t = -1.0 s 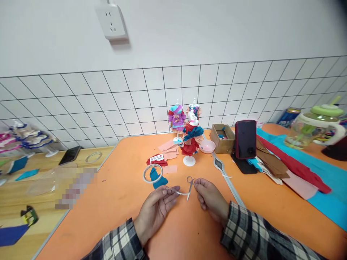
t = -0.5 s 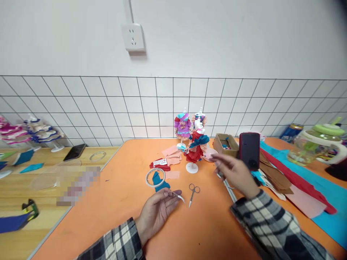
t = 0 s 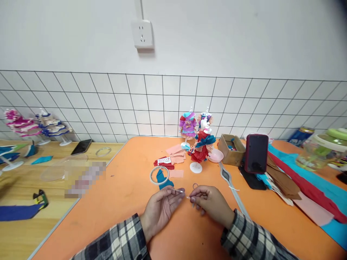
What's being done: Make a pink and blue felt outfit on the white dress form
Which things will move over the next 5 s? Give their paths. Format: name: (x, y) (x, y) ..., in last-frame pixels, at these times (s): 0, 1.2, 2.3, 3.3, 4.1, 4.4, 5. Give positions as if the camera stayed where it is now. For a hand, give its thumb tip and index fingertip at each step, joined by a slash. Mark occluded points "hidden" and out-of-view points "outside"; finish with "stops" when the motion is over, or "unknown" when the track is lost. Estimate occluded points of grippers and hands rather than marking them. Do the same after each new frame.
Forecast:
left hand: (174, 193)/(174, 192) (174, 194)/(173, 194) (180, 199)/(183, 201) (180, 200)/(184, 202) (184, 204)/(189, 200) (187, 205)/(189, 202) (198, 208)/(199, 202)
right hand: (190, 198)/(190, 199) (234, 145)/(231, 143) (190, 198)/(185, 200) (191, 199)/(187, 202) (194, 199)/(190, 203) (204, 190)/(199, 184) (201, 192)/(198, 193)

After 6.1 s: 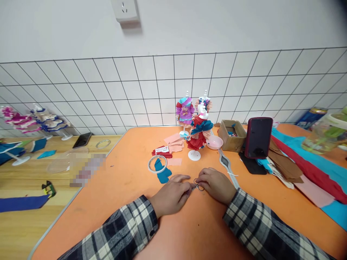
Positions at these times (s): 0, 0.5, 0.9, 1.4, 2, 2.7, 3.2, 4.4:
left hand: (188, 193)/(189, 197) (186, 192)/(188, 197) (187, 194)/(187, 196) (188, 195)/(189, 196) (189, 192)/(192, 194) (188, 194)/(194, 191) (190, 194)/(194, 193) (184, 192)/(192, 194)
right hand: (200, 181)/(196, 183) (199, 185)/(194, 188) (201, 186)/(199, 192) (199, 190)/(195, 194) (199, 191)/(197, 192) (200, 194)/(194, 194) (203, 194)/(196, 192) (207, 191)/(201, 192)

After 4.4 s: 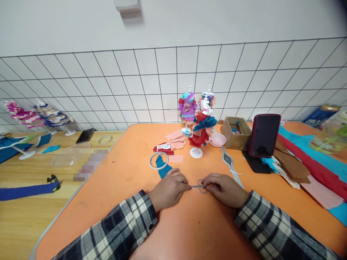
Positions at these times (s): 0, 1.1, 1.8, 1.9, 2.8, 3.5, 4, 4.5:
small metal scissors: (199, 186) (213, 172) stops
pink felt rectangle: (176, 159) (176, 159) (173, 158) (176, 161) (187, 178) (190, 187) stops
short blue felt piece: (168, 169) (168, 169) (170, 166) (170, 163) (170, 174) (177, 171) (177, 167) (177, 170)
long blue felt piece: (161, 167) (161, 167) (160, 161) (159, 163) (161, 159) hidden hidden hidden
left hand: (185, 189)/(193, 191) (154, 169)/(159, 169) (165, 180)/(171, 177) (173, 187)/(180, 182) (165, 172)/(172, 171) (173, 170)/(180, 168) (177, 170)/(173, 172) (175, 170)/(182, 166)
right hand: (208, 189)/(203, 189) (185, 180)/(176, 173) (180, 172)/(175, 164) (181, 171)/(175, 165) (202, 194)/(192, 185) (199, 197)/(196, 199) (198, 198)/(196, 201) (196, 199)/(194, 201)

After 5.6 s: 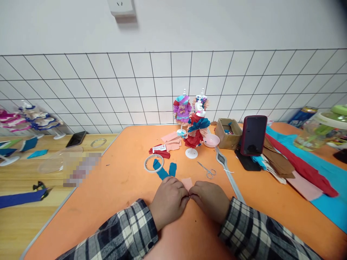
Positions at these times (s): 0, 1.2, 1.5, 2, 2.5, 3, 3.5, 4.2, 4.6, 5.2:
pink felt rectangle: (187, 185) (188, 187) (189, 189) (189, 194) stops
short blue felt piece: (172, 169) (172, 169) (172, 169) (172, 169) (172, 169) (172, 169) (172, 169) (172, 169) (172, 169) (189, 178)
left hand: (188, 197)/(189, 199) (187, 195)/(188, 198) (187, 194)/(188, 198) (187, 195)/(188, 199) (187, 195)/(188, 199) (188, 196)/(188, 198) (187, 196)/(186, 198) (187, 195)/(185, 197) (178, 183)/(181, 180) (186, 187)/(188, 186)

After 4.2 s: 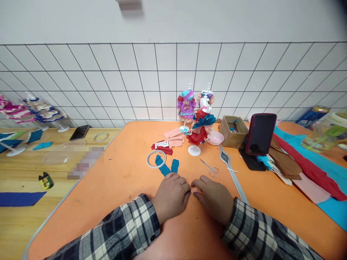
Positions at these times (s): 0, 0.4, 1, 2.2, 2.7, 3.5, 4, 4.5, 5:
short blue felt piece: (175, 165) (175, 165) (191, 175) (192, 180) (192, 179) (190, 181) stops
left hand: (189, 191)/(187, 194) (181, 179)/(184, 177) (188, 183)/(190, 183) (195, 199)/(192, 194) (190, 196)/(189, 193) (189, 191)/(190, 195) stops
right hand: (196, 191)/(195, 191) (194, 191)/(195, 195) (194, 189)/(192, 191) (193, 193)/(195, 198) (192, 191)/(194, 197) (194, 189)/(194, 194) (194, 190)/(194, 192) (194, 190)/(195, 195) (194, 190)/(194, 192)

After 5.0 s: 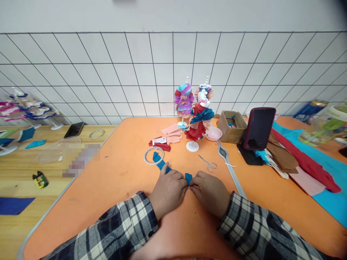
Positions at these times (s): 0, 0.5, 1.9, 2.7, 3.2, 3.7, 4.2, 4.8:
short blue felt piece: (188, 179) (189, 180) (189, 184) stops

